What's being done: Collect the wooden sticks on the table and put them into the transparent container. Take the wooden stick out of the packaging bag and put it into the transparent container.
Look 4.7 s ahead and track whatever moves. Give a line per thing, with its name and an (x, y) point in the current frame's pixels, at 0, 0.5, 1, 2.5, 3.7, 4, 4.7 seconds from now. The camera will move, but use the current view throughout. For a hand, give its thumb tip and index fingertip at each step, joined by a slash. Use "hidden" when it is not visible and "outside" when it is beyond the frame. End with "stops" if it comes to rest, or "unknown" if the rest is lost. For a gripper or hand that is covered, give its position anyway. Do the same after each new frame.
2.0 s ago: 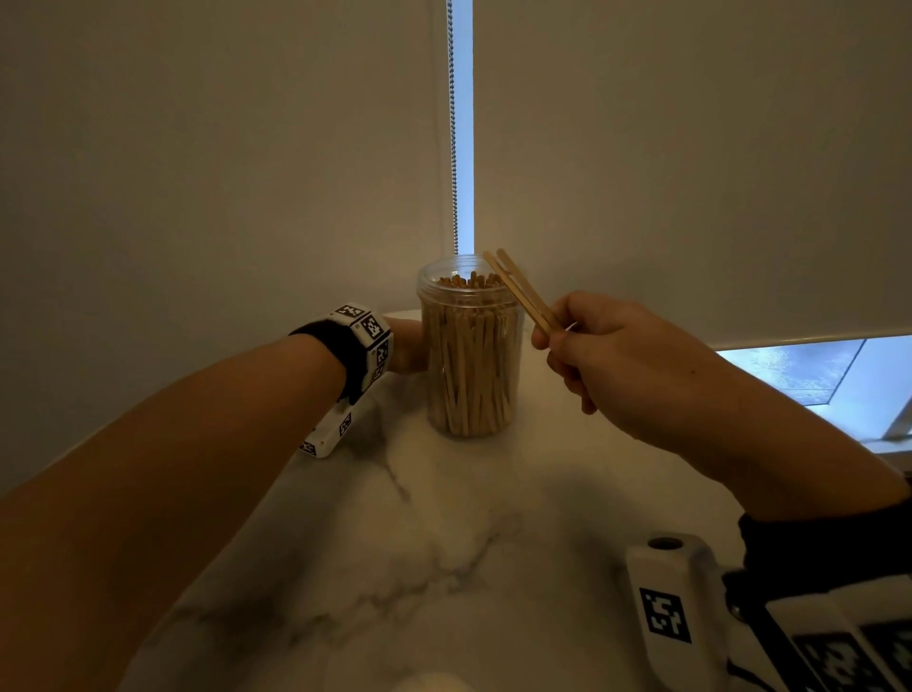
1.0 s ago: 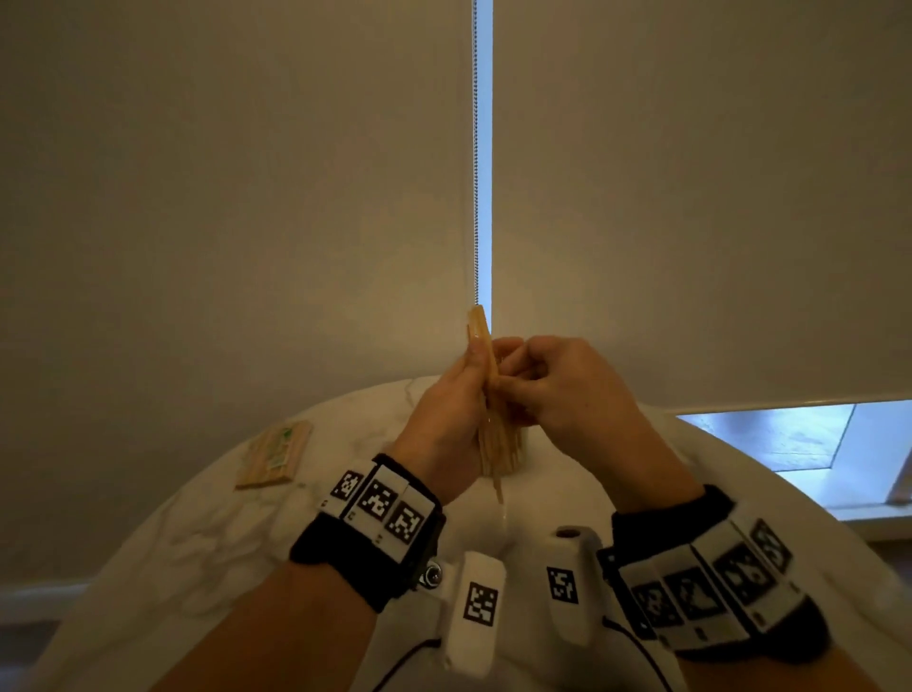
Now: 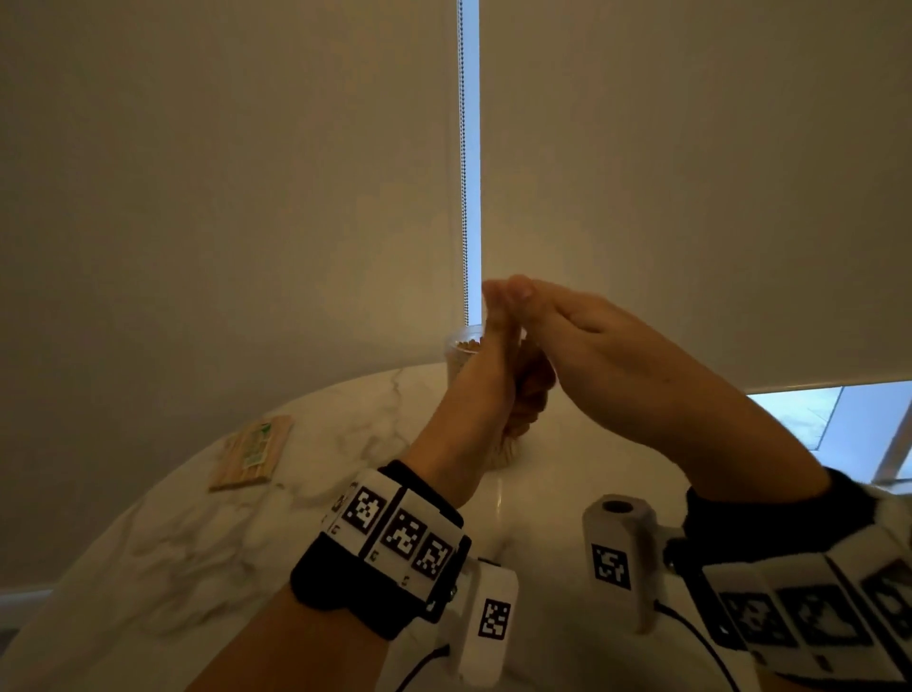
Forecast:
small bunch of wooden sticks: (439, 343) (444, 339) (476, 345) hidden hidden hidden hidden
clear plastic packaging bag: (252, 452) (252, 452) (252, 452) (252, 452) (283, 437) (338, 452) (440, 432)
thick bundle of wooden sticks: (252, 452) (252, 452) (252, 452) (252, 452) (283, 437) (338, 452) (440, 432)
left hand: (500, 284)/(556, 367) (411, 275)/(417, 324) (389, 299)/(423, 320) (519, 369)/(449, 331) (289, 471)/(276, 440) (371, 432)/(352, 471) (429, 388)/(447, 389)
right hand: (516, 276)/(480, 309) (472, 409)/(477, 427) (511, 322)/(491, 367) (465, 333)/(478, 337) (459, 359)/(471, 371) (445, 438)/(426, 431) (471, 468)/(479, 475)

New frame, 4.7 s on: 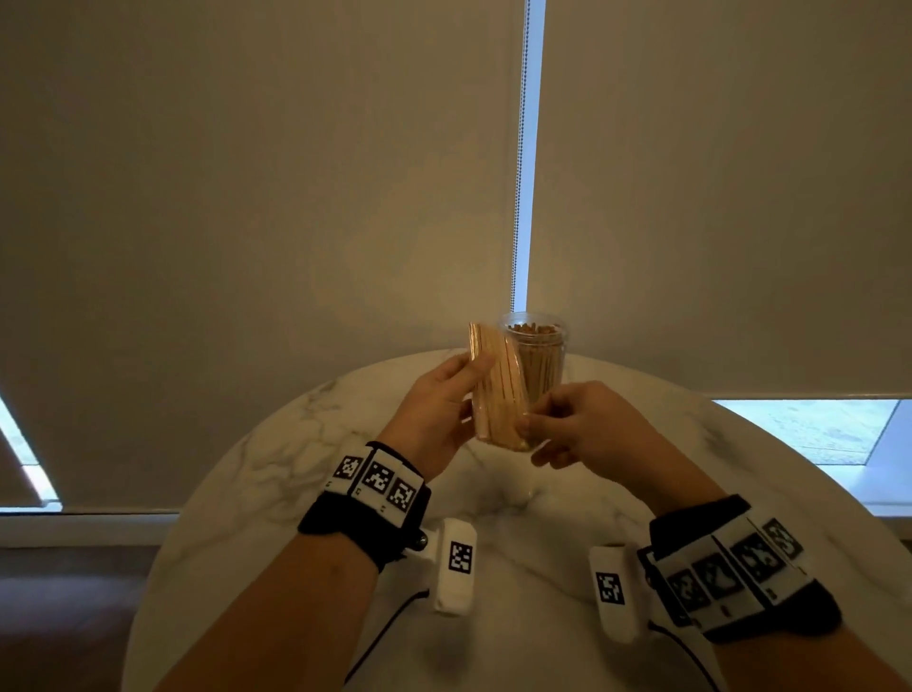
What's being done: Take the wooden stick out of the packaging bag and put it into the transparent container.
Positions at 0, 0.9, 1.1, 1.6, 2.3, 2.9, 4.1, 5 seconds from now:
clear plastic packaging bag: (499, 385) (485, 393) (489, 369) (530, 353) (532, 360) (543, 350) (491, 375) hidden
thick bundle of wooden sticks: (499, 385) (483, 389) (485, 363) (553, 388) (559, 398) (579, 382) (625, 403) (575, 540)
left hand: (489, 355)/(501, 359) (469, 357)/(479, 360) (472, 329)/(481, 326) (504, 291)/(513, 292) (507, 320)/(525, 294) (500, 300)/(531, 297) (460, 353)/(445, 334) (580, 579)/(562, 570)
right hand: (518, 419)/(524, 426) (559, 433)/(538, 453) (587, 379)/(570, 410) (586, 411)/(549, 424) (585, 396)/(551, 426) (618, 366)/(594, 423) (654, 380)/(652, 427) (558, 438)/(570, 492)

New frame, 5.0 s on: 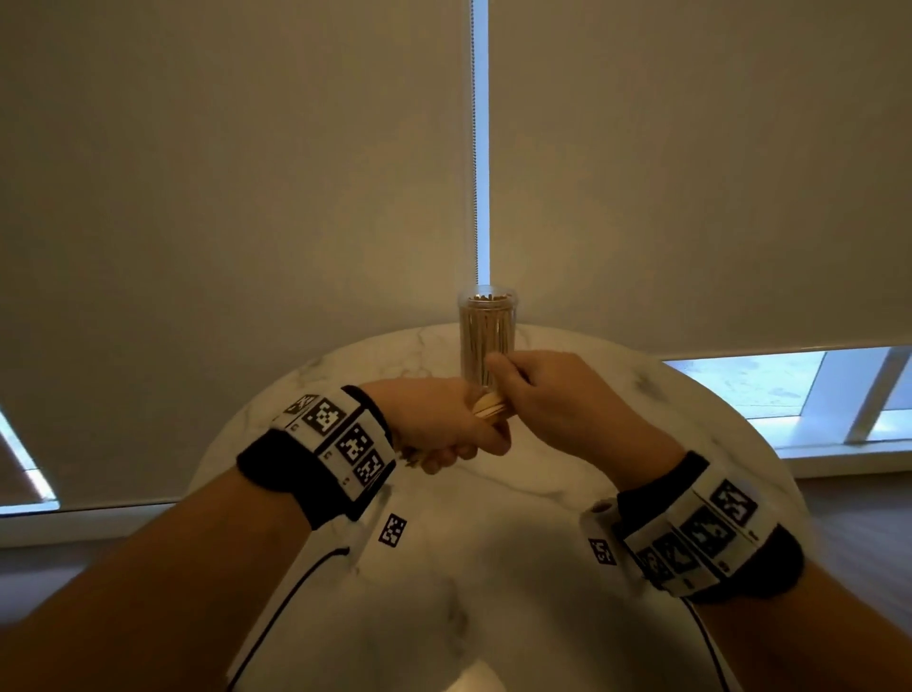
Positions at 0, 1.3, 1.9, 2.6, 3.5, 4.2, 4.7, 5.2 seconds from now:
thick bundle of wooden sticks: (492, 407) (480, 410) (488, 379) (497, 265) (480, 291) (476, 291) (479, 295) (477, 305)
left hand: (507, 450)/(496, 448) (487, 373)/(480, 398) (475, 344)/(484, 368) (512, 306)/(443, 281) (509, 323)/(474, 297) stops
right hand: (488, 356)/(501, 397) (496, 420)/(505, 397) (508, 336)/(550, 388) (490, 238)/(522, 245) (471, 277)/(472, 258) (480, 285)/(480, 289) (495, 287)/(489, 291) (473, 289)/(470, 289)

